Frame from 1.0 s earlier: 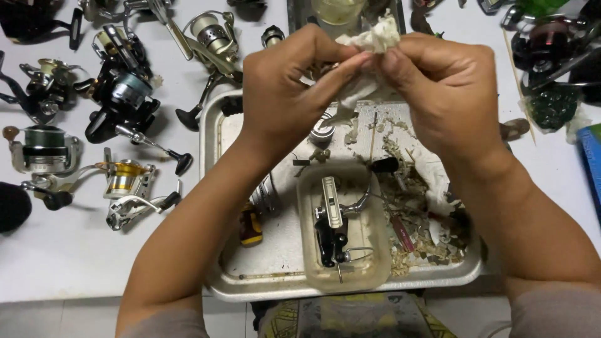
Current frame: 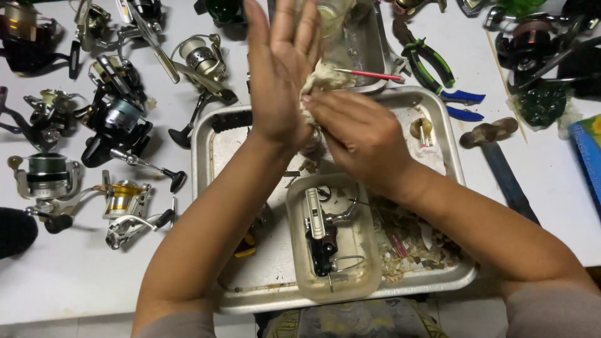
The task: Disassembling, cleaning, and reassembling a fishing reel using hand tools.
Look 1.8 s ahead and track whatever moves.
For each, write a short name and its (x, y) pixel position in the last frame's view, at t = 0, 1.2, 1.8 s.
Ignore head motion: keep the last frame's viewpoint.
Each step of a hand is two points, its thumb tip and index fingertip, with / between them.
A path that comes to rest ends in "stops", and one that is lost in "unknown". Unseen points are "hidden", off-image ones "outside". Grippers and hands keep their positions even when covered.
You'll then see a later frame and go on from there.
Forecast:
crumpled white tissue: (321, 86) (354, 35) (298, 79)
left hand: (248, 14)/outside (355, 74)/(361, 42) (331, 97)/(347, 85)
right hand: (326, 109)/(308, 98) (362, 55)/(343, 39) (325, 80)/(296, 74)

